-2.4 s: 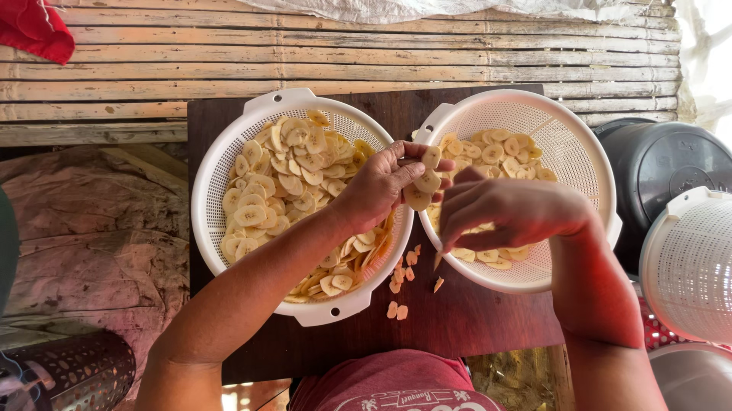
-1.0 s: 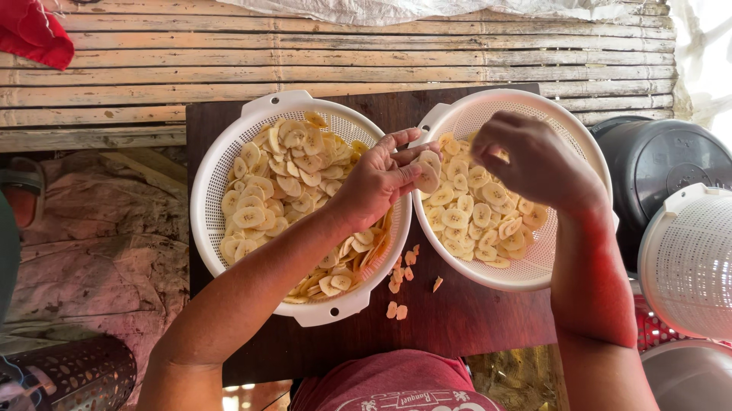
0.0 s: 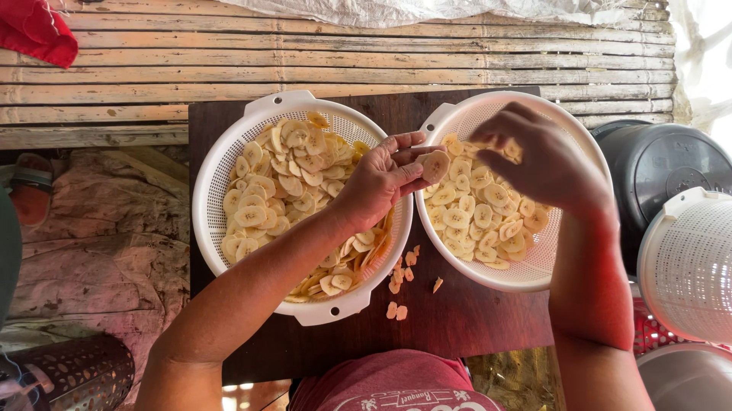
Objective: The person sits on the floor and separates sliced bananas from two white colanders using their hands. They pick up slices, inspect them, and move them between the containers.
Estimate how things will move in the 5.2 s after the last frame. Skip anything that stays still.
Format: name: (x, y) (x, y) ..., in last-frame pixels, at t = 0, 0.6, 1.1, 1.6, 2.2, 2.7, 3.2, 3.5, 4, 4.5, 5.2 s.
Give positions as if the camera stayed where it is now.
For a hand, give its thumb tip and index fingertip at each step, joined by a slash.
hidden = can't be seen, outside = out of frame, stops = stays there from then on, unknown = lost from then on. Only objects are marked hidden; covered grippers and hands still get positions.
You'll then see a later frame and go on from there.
handful of banana slices: hidden hidden hidden hidden hidden (375, 172) (396, 153) (402, 155) (412, 161) (411, 159) (417, 162)
left hand: (419, 165)/(424, 138) (415, 158)/(419, 137) (427, 172)/(426, 145) (379, 188)/(388, 166) (372, 189)/(376, 178) (381, 168)/(383, 159) (398, 146)/(406, 144) (400, 148)/(410, 141) (395, 139)/(419, 154) stops
right hand: (470, 156)/(472, 138) (478, 184)/(490, 171) (445, 167)/(444, 155) (459, 152)/(463, 145) (445, 164)/(446, 156) (438, 173)/(434, 159) (410, 190)/(410, 165) (451, 152)/(454, 151) (438, 173)/(443, 148) (422, 178)/(439, 157) (470, 168)/(473, 148)

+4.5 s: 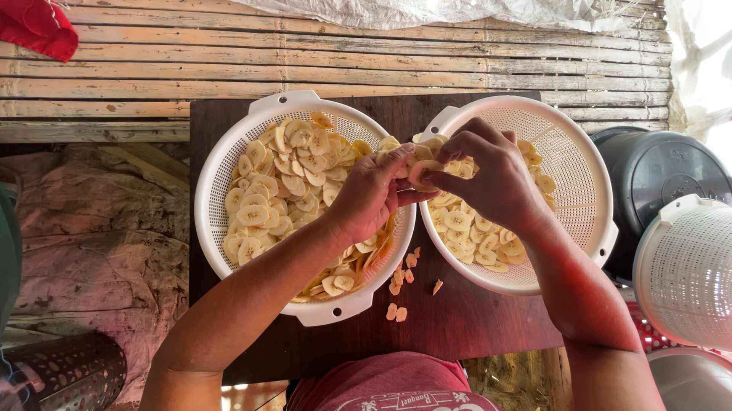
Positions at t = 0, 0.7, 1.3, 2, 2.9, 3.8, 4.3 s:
left hand: (405, 146)/(425, 158) (402, 144)/(428, 153) (409, 151)/(429, 154) (423, 167)/(440, 161) (426, 172)/(432, 159) (412, 149)/(431, 159) (419, 163)/(427, 157)
right hand: (428, 182)/(445, 162) (476, 172)/(479, 153) (466, 187)/(472, 177) (454, 178)/(446, 159) (465, 174)/(469, 162) (452, 176)/(459, 168) (448, 180)/(464, 181)

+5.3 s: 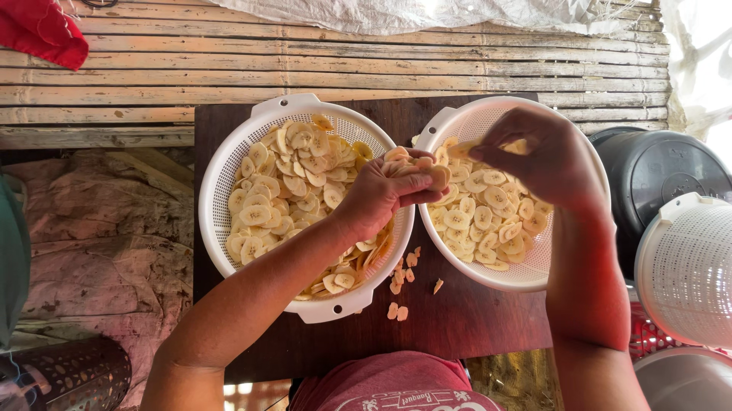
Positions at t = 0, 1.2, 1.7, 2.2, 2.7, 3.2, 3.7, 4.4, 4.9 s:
left hand: (429, 176)/(433, 161) (425, 170)/(431, 155) (426, 169)/(434, 157) (422, 169)/(426, 153) (421, 164)/(428, 153) (399, 151)/(428, 153) (414, 162)/(432, 157) (420, 164)/(424, 159) (408, 149)/(423, 155)
right hand: (477, 156)/(483, 145) (494, 143)/(491, 130) (470, 166)/(470, 155) (466, 186)/(474, 175) (452, 180)/(454, 170) (446, 205)/(445, 189) (457, 166)/(452, 158) (484, 163)/(491, 157) (453, 175)/(453, 163)

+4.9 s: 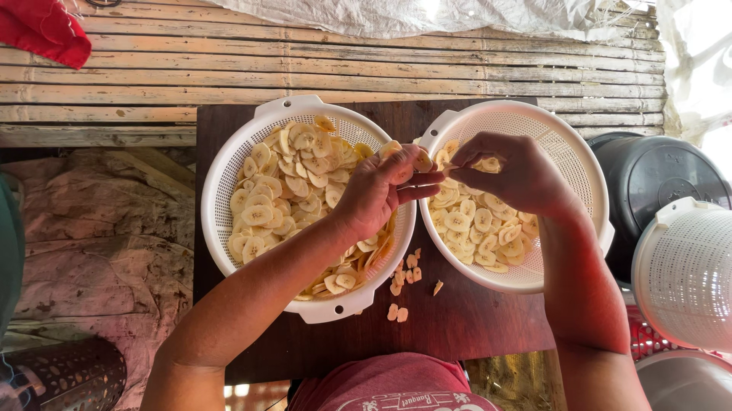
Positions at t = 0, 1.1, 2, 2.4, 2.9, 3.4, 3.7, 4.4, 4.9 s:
handful of banana slices: (406, 160) (411, 171) (410, 177) (413, 174) (414, 170) stops
left hand: (410, 151)/(424, 157) (409, 153)/(435, 163) (404, 144)/(441, 165) (403, 147)/(438, 162) (404, 158)/(436, 165) (416, 174)/(433, 171) (404, 149)/(441, 152) (407, 157)/(437, 145) (407, 166)/(430, 170)
right hand: (454, 176)/(454, 165) (450, 164)/(454, 158) (458, 171)/(462, 162) (439, 186)/(438, 166) (428, 200)/(423, 170) (455, 160)/(454, 153) (479, 150)/(480, 150) (420, 197)/(428, 168) (445, 169)/(441, 161)

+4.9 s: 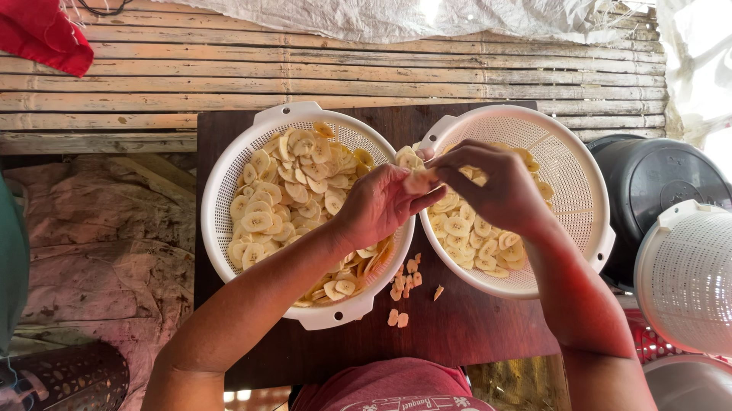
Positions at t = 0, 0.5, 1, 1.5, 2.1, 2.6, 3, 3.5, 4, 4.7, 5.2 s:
handful of banana slices: (416, 172) (417, 170) (432, 193) (425, 171) (423, 175) (429, 171) (432, 175) (430, 179) (431, 177) (433, 185) (421, 199)
left hand: (404, 170)/(427, 174) (416, 168)/(435, 159) (406, 152)/(459, 185) (413, 163)/(435, 169) (422, 174)/(435, 173) (423, 171)/(435, 174) (425, 176)/(437, 177) (425, 177)/(439, 174) (423, 179)/(434, 173) (426, 182)/(431, 178) (409, 156)/(439, 176)
right hand: (442, 173)/(438, 166) (457, 169)/(461, 162) (436, 185)/(431, 168) (443, 181)/(441, 173) (439, 177)/(437, 165) (479, 174)/(482, 163) (449, 193)/(451, 160) (441, 195)/(436, 170) (458, 165)/(458, 160) (463, 173)/(461, 163) (490, 161)/(501, 156)

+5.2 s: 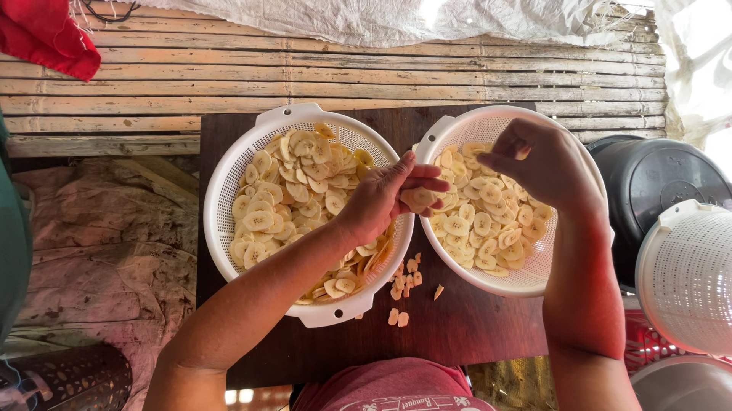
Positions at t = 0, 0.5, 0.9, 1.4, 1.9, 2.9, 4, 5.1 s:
handful of banana slices: (419, 199) (427, 191) (423, 191) (423, 177) (422, 181) (430, 174) hidden hidden
left hand: (407, 156)/(436, 176) (426, 193)/(423, 157) (428, 192)/(421, 161) (417, 179)/(414, 150) (421, 188)/(417, 154) (421, 186)/(427, 154) (386, 248)/(387, 204) (389, 175)/(382, 157)
right hand: (487, 161)/(498, 156) (439, 202)/(430, 182) (434, 204)/(426, 179) (466, 164)/(450, 155) (441, 190)/(427, 172) (456, 173)/(455, 167) (454, 155)/(452, 152) (437, 181)/(434, 172)

